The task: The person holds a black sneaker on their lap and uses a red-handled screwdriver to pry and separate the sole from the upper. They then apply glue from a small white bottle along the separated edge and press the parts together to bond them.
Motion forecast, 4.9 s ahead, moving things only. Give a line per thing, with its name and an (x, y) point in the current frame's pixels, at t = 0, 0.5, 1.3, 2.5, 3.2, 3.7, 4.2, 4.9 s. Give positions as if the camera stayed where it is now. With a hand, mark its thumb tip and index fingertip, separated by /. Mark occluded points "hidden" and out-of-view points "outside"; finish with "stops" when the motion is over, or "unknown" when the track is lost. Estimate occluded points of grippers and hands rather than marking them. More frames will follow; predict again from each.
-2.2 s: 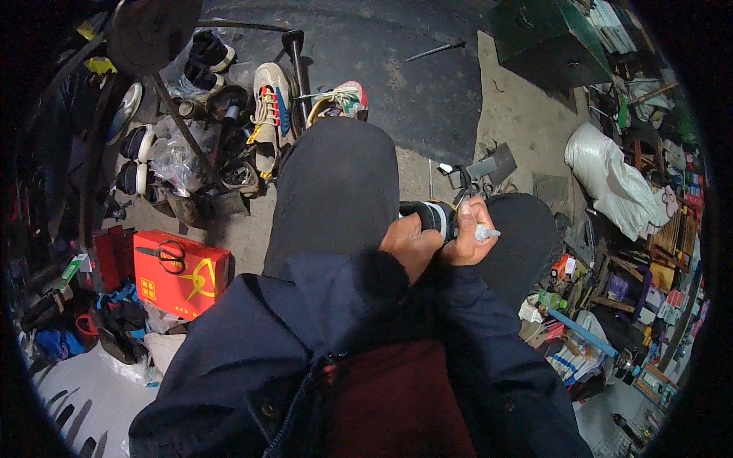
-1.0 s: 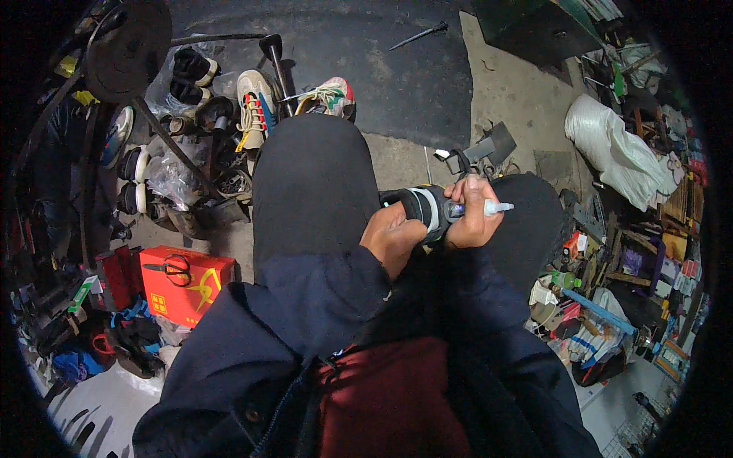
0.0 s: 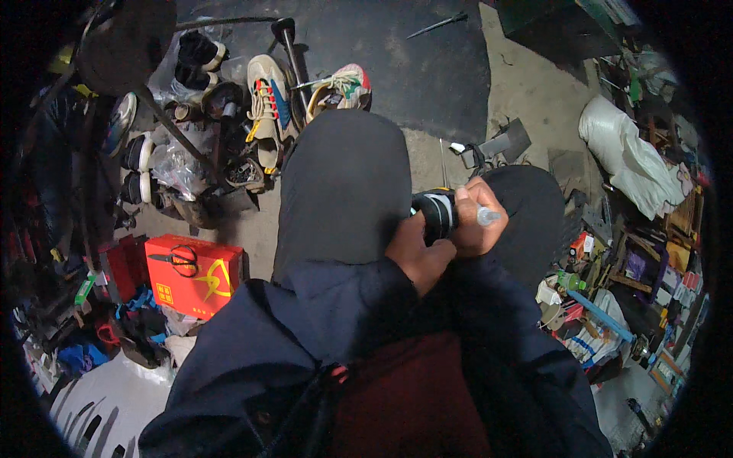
small white glue bottle: (484, 216) (510, 219) (508, 232) (500, 219) (478, 216) (473, 217) stops
left hand: (444, 246)/(447, 224) (447, 240)/(455, 235) (446, 229)/(451, 231) (440, 236)/(443, 235) (437, 240)/(439, 234) (434, 246)/(441, 236) stops
right hand: (461, 191)/(462, 210) (491, 189)/(480, 209) (492, 202)/(483, 220) (484, 191)/(473, 210) (454, 196)/(457, 215) stops

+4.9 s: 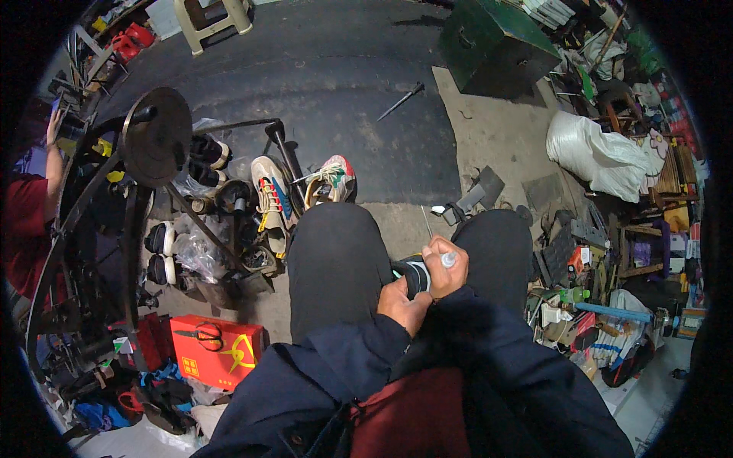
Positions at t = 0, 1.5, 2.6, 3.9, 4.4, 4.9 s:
small white glue bottle: (448, 261) (444, 258) (463, 256) (472, 263) (479, 286) (463, 271)
right hand: (426, 248)/(436, 263) (425, 247)/(434, 262) (439, 245)/(441, 263) (447, 250)/(449, 265) (456, 267)/(455, 282) (438, 254)/(443, 268)

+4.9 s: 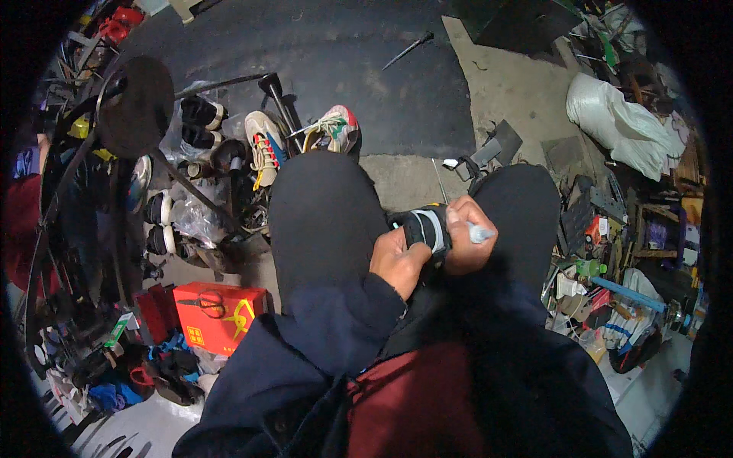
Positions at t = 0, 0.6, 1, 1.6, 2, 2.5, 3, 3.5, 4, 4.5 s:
black sneaker with gray stripe and yellow trim: (420, 229) (431, 224) (448, 237) (457, 250) (456, 251) (462, 251) (471, 252) (481, 253) stops
small white glue bottle: (476, 234) (508, 235) (515, 235) (518, 237) (515, 235) (517, 234) (533, 253) (539, 282) stops
left hand: (425, 250)/(435, 249) (425, 247)/(438, 231) (457, 262)/(469, 249) (464, 279)/(475, 269) (462, 277)/(474, 269) (463, 278)/(476, 267) (460, 274)/(473, 260) (480, 280)/(490, 269) stops
right hand: (449, 213)/(454, 229) (474, 227)/(492, 236) (474, 237)/(495, 237) (484, 243)/(501, 247) (481, 242)/(499, 247) (484, 247)/(498, 250) (521, 258)/(521, 245) (531, 287)/(534, 263) (532, 284)/(541, 268) (531, 279)/(547, 269)

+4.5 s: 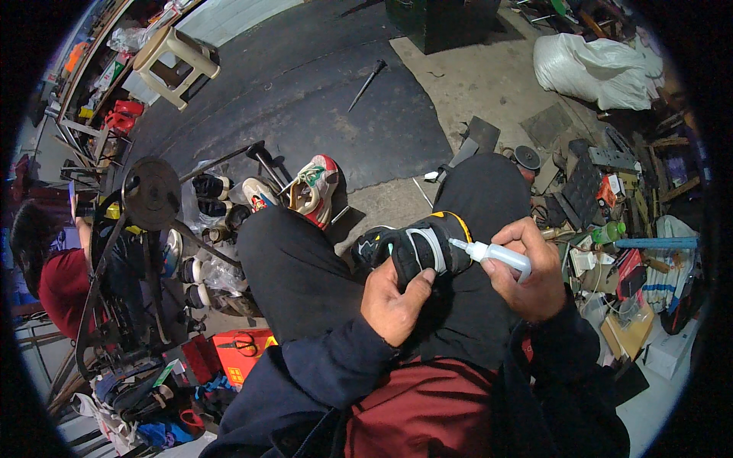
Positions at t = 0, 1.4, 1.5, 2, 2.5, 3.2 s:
small white glue bottle: (498, 256) (498, 255) (500, 255) (500, 250) (499, 263) (504, 242)
left hand: (429, 273)/(439, 264) (430, 271)/(439, 263) (430, 271)/(438, 263) (429, 271)/(437, 263) (424, 267)/(433, 258) (412, 263)/(421, 250)
right hand: (486, 261)/(500, 244) (486, 261)/(499, 242) (486, 261)/(499, 243) (487, 254)/(502, 238) (485, 267)/(500, 251) (496, 255)/(500, 228)

